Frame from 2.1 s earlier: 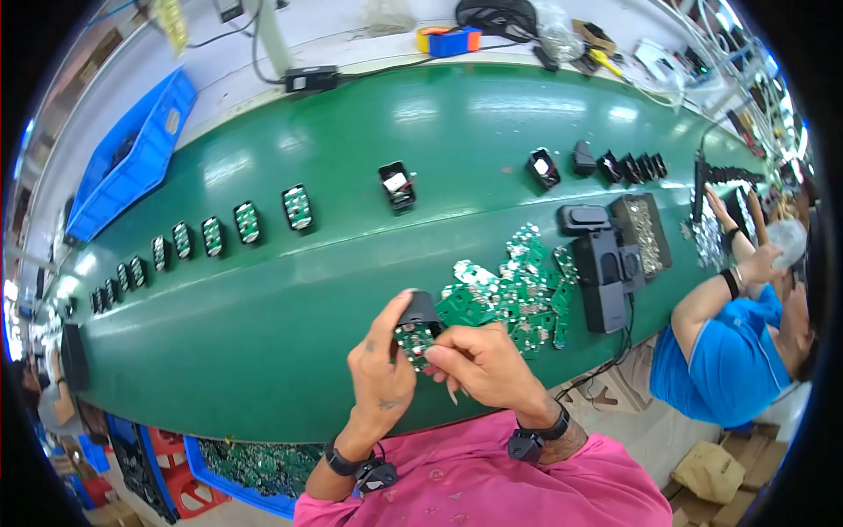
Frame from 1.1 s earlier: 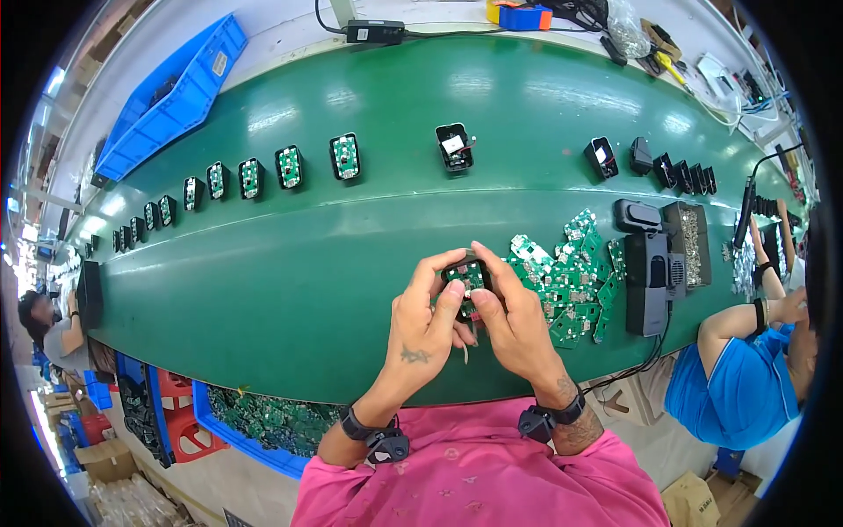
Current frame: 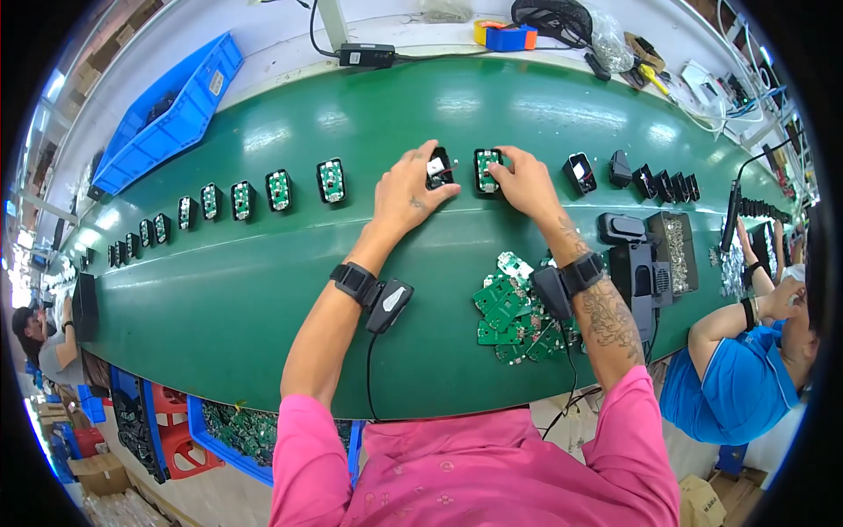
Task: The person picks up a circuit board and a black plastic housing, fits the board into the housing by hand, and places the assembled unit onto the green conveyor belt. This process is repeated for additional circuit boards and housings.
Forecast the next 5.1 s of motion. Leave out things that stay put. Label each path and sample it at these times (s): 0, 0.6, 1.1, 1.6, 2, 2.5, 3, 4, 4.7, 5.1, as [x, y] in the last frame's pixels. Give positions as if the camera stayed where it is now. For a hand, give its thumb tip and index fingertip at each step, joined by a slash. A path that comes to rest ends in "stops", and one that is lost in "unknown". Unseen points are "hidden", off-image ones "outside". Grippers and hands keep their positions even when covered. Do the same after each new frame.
black plastic housing: [437, 167] [419, 263] [446, 281] [476, 283] [467, 278] [489, 288] [487, 289] [498, 314] [452, 350] [429, 338]
green circuit board: hidden [522, 239] [475, 298] [477, 296] [481, 288] [488, 307] [488, 311] [503, 331] [470, 344] [460, 337]
left hand: [456, 193]/[427, 139] [434, 271]/[447, 271] [461, 304]/[467, 290] [473, 307]/[465, 261] [471, 303]/[451, 256] [470, 315]/[472, 261] [477, 319]/[474, 268] [489, 338]/[481, 297] [463, 361]/[451, 310] [445, 336]/[439, 296]
right hand: [496, 166]/[504, 152] [528, 248]/[533, 247] [486, 295]/[488, 282] [483, 308]/[478, 288] [498, 302]/[496, 296] [494, 325]/[502, 324] [499, 323]/[504, 326] [508, 339]/[513, 341] [485, 338]/[488, 338] [474, 314]/[486, 333]

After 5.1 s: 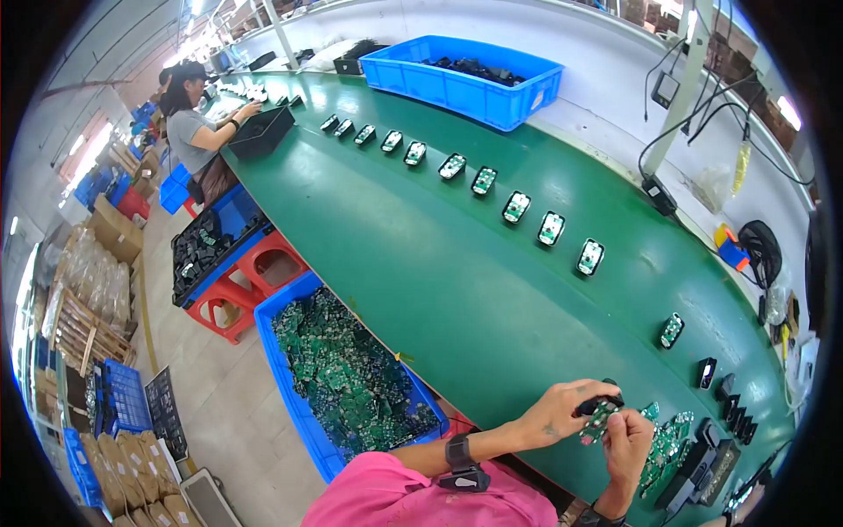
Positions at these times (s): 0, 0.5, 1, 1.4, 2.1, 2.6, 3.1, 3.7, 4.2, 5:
black plastic housing: [597, 406] [626, 387] [651, 409] [655, 338] [677, 321] [669, 310] stops
green circuit board: [599, 420] [609, 402] [629, 417] [639, 334] [665, 315] stops
black plastic housing: [706, 373] [706, 373] [706, 373] [706, 373] [706, 373] [706, 373] [703, 367] [662, 383] [647, 431] [640, 423]
green circuit board: hidden hidden hidden hidden hidden hidden hidden [654, 425] [668, 437] [642, 443]
left hand: [591, 413]/[615, 385] [594, 402]/[614, 371] [621, 416]/[630, 396] [632, 326]/[640, 316] [668, 320]/[662, 311] [660, 314]/[653, 287] [692, 387]/[705, 339] [654, 364]/[658, 366] [640, 445]/[634, 450] [636, 439]/[630, 439]
right hand: [617, 412]/[610, 430] [610, 407]/[609, 418] [626, 418]/[644, 393] [639, 405]/[654, 384] [656, 458]/[659, 450] [653, 451]/[657, 445] [628, 436]/[647, 432] [657, 432]/[661, 427] [680, 443]/[680, 433] [639, 451]/[651, 447]

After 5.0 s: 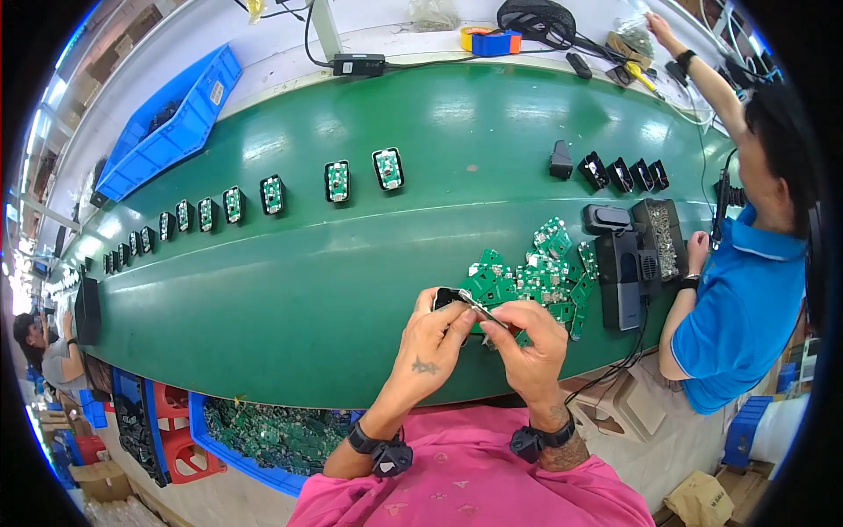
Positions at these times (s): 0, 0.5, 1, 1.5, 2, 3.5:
black plastic housing: [448, 302] [465, 310] [480, 312] [484, 304] [480, 287] [479, 285]
left hand: [471, 315]/[472, 315] [474, 328]/[475, 287] [475, 326]/[476, 280] [481, 322]/[477, 277] [468, 319]/[472, 271] [469, 320]/[469, 267]
right hand: [486, 324]/[495, 312] [491, 329]/[490, 320] [503, 320]/[499, 306] [486, 325]/[487, 317] [498, 321]/[503, 317] [485, 307]/[482, 303]

